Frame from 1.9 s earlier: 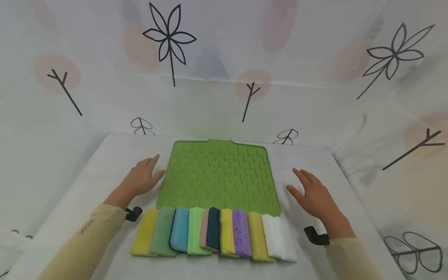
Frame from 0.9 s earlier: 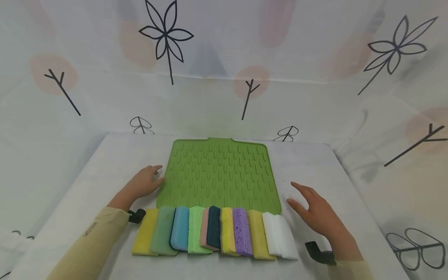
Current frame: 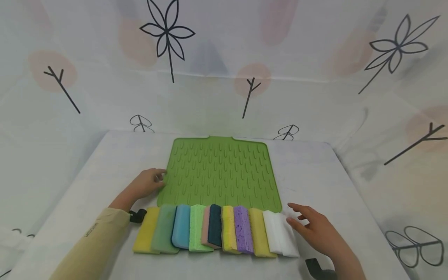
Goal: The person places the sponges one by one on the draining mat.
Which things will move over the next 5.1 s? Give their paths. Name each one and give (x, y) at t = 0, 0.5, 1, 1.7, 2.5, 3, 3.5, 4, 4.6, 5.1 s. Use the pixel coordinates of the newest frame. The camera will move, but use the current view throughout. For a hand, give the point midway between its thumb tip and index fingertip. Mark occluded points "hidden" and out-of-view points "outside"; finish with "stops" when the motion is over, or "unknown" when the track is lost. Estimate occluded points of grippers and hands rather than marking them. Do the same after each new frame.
white sponge: (289, 237) (289, 237) (290, 237) (287, 235) (283, 210) (272, 195) (256, 182) (243, 175) (227, 160) (213, 154)
right hand: (294, 213) (291, 222) (289, 226) (290, 226) (286, 201) (275, 186) (259, 174) (244, 167) (228, 152) (215, 145)

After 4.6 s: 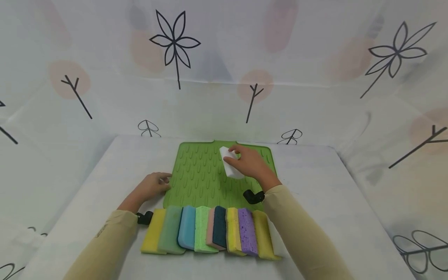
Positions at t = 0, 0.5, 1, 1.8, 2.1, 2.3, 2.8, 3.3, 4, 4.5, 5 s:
white sponge: (232, 163) (218, 157) (209, 155) (196, 156) (193, 155) (190, 156) (186, 160) stops
right hand: (232, 155) (220, 149) (211, 147) (200, 148) (197, 148) (195, 149) (191, 156) (191, 159) (191, 157) (191, 148) (199, 149)

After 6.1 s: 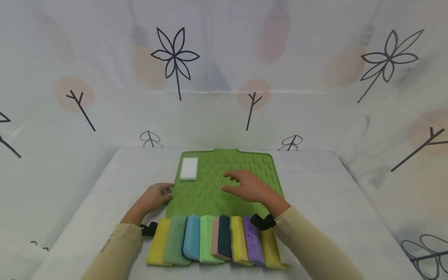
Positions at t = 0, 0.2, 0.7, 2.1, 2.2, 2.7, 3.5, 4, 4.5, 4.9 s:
white sponge: (283, 250) (283, 250) (283, 250) (284, 244) (284, 243) (284, 242) (275, 228) (267, 213) (260, 201) (247, 194)
right hand: (228, 183) (235, 188) (250, 198) (275, 225) (275, 226) (277, 227) (270, 213) (262, 200) (255, 187) (242, 180)

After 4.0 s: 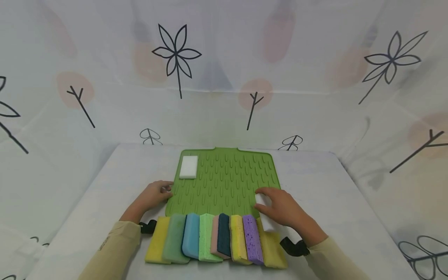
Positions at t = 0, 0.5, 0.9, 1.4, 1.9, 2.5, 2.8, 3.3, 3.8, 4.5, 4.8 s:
white sponge: (267, 213) (261, 200) (248, 193) (238, 186) (227, 181) (214, 180) (209, 182) (200, 185) (193, 188) (186, 192) (184, 192)
right hand: (262, 200) (255, 187) (242, 180) (232, 175) (222, 170) (209, 171) (204, 173) (196, 176) (188, 180) (183, 182) (182, 182)

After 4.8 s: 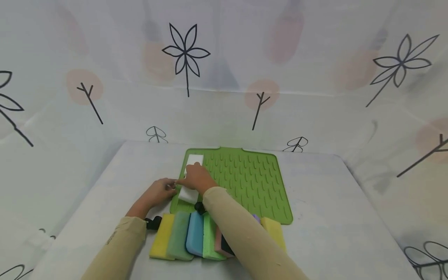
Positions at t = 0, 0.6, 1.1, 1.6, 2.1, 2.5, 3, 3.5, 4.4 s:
right hand: (187, 180) (191, 180) (191, 178) (192, 176) (199, 180) (212, 185) (231, 193) (248, 201) (268, 217)

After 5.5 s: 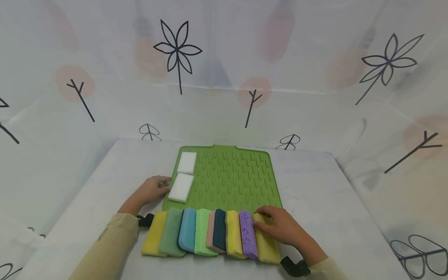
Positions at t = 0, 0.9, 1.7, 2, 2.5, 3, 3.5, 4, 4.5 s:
dull yellow sponge: (267, 238) (265, 227) (259, 208) (253, 198) (245, 184) (235, 177) (225, 168) (216, 163) (209, 159)
right hand: (260, 221) (261, 208) (255, 192) (251, 183) (244, 171) (233, 164) (225, 156) (218, 152) (212, 149)

